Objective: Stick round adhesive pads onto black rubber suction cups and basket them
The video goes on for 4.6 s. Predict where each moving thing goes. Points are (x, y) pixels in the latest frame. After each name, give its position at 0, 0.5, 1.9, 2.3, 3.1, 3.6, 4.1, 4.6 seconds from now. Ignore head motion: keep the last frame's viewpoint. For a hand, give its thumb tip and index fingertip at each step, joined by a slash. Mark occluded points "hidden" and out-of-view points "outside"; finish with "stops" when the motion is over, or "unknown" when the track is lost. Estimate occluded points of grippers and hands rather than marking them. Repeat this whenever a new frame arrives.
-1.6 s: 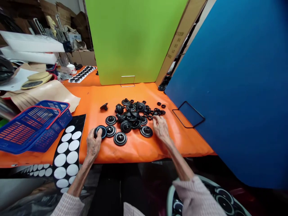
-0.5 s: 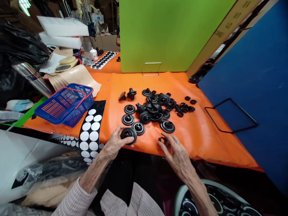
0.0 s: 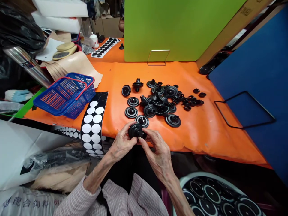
black suction cup: (136, 131) (137, 131) (133, 116) (131, 124) (115, 103) (112, 104) stops
black suction cup: (131, 112) (131, 112) (131, 112) (131, 112) (131, 112) (130, 113) (136, 122) (138, 123)
small black nut: (144, 136) hidden hidden (131, 130) hidden hidden hidden hidden
small black nut: hidden hidden hidden hidden (189, 105) (158, 130) (146, 123) (140, 126)
left hand: (140, 139)/(138, 123) (141, 135)/(138, 123) (132, 122)/(129, 115) (128, 131)/(130, 122) (117, 102)/(112, 98) (133, 116)/(131, 109) (135, 122)/(133, 117) (139, 125)/(136, 119)
right hand: (142, 138)/(140, 130) (143, 137)/(144, 127) (133, 123)/(136, 116) (129, 133)/(133, 123) (184, 102)/(186, 105) (158, 133)/(155, 128) (144, 127)/(144, 120) (140, 129)/(137, 121)

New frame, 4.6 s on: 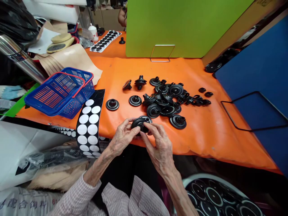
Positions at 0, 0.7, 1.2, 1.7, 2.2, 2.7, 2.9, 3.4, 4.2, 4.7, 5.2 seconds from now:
black suction cup: (141, 125) (136, 122) (134, 119) (124, 114) (111, 93) stops
black suction cup: (135, 100) (135, 100) (135, 100) (135, 100) (137, 100) (133, 104) (133, 118) (136, 128) (140, 127) (125, 98) (120, 101)
small black nut: hidden hidden hidden hidden (199, 101) (170, 134) (170, 135) (144, 131) hidden hidden hidden
small black nut: hidden hidden hidden hidden hidden hidden hidden hidden hidden (193, 102) (173, 124)
left hand: (143, 128)/(139, 121) (137, 124)/(136, 119) (134, 122)/(132, 119) (128, 116)/(122, 110) (139, 101)/(138, 95) (138, 105)/(132, 99) (136, 119)/(131, 113) (143, 136)/(137, 121) (143, 130)/(142, 124) (130, 100)/(123, 92) (149, 128)/(148, 118)
right hand: (143, 132)/(140, 123) (143, 127)/(142, 119) (139, 124)/(141, 116) (154, 116)/(153, 112) (197, 101)/(195, 102) (173, 143)/(164, 134) (170, 138)/(165, 131) (143, 134)/(141, 125) (143, 131)/(141, 126) (189, 101)/(191, 101) (174, 124)/(171, 121)

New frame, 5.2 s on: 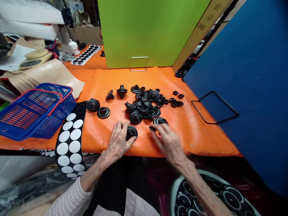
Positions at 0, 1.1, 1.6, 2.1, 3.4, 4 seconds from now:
black suction cup: (131, 133) (122, 141) (124, 140) (125, 137) hidden (117, 113)
black suction cup: (136, 117) (136, 117) (136, 117) (136, 117) (128, 117) (124, 139)
small black nut: (153, 128) (132, 142) hidden hidden hidden hidden
small black nut: hidden hidden hidden hidden (146, 135) (133, 140)
left hand: (133, 136)/(131, 126) (126, 141)/(123, 131) (128, 143)/(125, 131) (126, 137)/(127, 133) (130, 121)/(127, 112) (125, 136)/(127, 133)
right hand: (153, 129)/(151, 126) (132, 146)/(131, 138) (131, 146)/(132, 133) (128, 140)/(125, 135) (146, 137)/(145, 130) (132, 145)/(132, 136)

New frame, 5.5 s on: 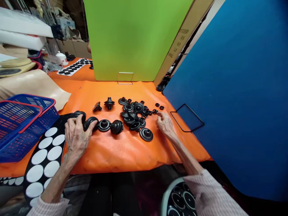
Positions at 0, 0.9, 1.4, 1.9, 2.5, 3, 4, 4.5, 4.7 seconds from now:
black suction cup: (91, 124) (83, 122) stops
black suction cup: (114, 127) (116, 137) (104, 148) (90, 152) (107, 150) (107, 152) (91, 126) stops
black suction cup: (118, 127) (122, 137) (111, 147) (113, 127) (113, 127) (113, 127) (113, 127) (115, 127) (117, 130)
small black nut: hidden (132, 144) (132, 144) (131, 145) (116, 153) hidden hidden hidden hidden
small black nut: hidden hidden hidden hidden hidden hidden hidden (157, 114) (131, 148)
left hand: (96, 121)/(88, 116) (119, 141)/(117, 129) (98, 146)/(106, 141) (87, 140)/(93, 146) (105, 147)/(109, 146) (111, 154)/(112, 146) (95, 128)/(86, 119) (116, 131)/(118, 125) (115, 137)/(120, 127)
right hand: (157, 115)/(155, 114) (124, 146)/(127, 129) (104, 151)/(107, 138) (130, 143)/(129, 137) (117, 157)/(116, 149) (114, 159)/(111, 147) (158, 113)/(155, 111) (153, 113)/(154, 114) (136, 146)/(133, 141)

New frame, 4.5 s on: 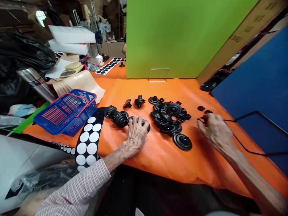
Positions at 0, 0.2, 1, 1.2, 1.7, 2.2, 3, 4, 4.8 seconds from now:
black suction cup: (144, 125) (146, 129) (144, 147) (144, 148) (146, 149) (148, 147) (150, 142) (130, 123) (141, 123)
black suction cup: hidden hidden (168, 128) (168, 128) (168, 128) (168, 128) (168, 128) (168, 128) (155, 139)
small black nut: (201, 120) (162, 152) (152, 152) hidden hidden hidden hidden hidden hidden
left hand: (145, 130)/(147, 125) (143, 136)/(150, 127) (149, 157)/(146, 140) (150, 153)/(146, 141) (148, 153)/(148, 144) (145, 154)/(142, 145) (148, 146)/(145, 143) (135, 126)/(129, 118) (153, 132)/(151, 138)
right hand: (196, 118)/(196, 119) (169, 152)/(165, 145) (150, 155)/(149, 145) (150, 159)/(147, 146) (149, 153)/(147, 147) (147, 155)/(152, 142) (148, 149)/(150, 142) (200, 126)/(196, 125) (168, 152)/(167, 144)

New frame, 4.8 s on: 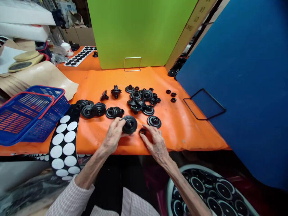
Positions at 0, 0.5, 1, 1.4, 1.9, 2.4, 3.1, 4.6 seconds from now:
black suction cup: (130, 125) (119, 138) (119, 138) (121, 137) (120, 138) (103, 119) (100, 119) (100, 119)
black suction cup: (136, 107) (136, 107) (136, 107) (136, 107) (136, 107) (136, 107) (135, 110) (118, 137)
small black nut: (142, 131) (128, 139) hidden hidden hidden hidden hidden hidden
small black nut: (173, 100) (173, 100) (173, 100) (173, 100) (173, 100) (173, 100) (164, 114) (125, 139)
left hand: (127, 119)/(126, 125) (120, 135)/(121, 134) (123, 140)/(123, 134) (121, 141)/(123, 134) (117, 143)/(120, 133) (107, 119)/(102, 114) (134, 111)/(135, 111) (118, 136)/(119, 134)
right hand: (143, 134)/(141, 128) (129, 143)/(128, 136) (127, 144)/(126, 133) (123, 141)/(125, 137) (118, 144)/(123, 134) (151, 117)/(148, 118) (164, 110)/(161, 111) (124, 143)/(123, 136)

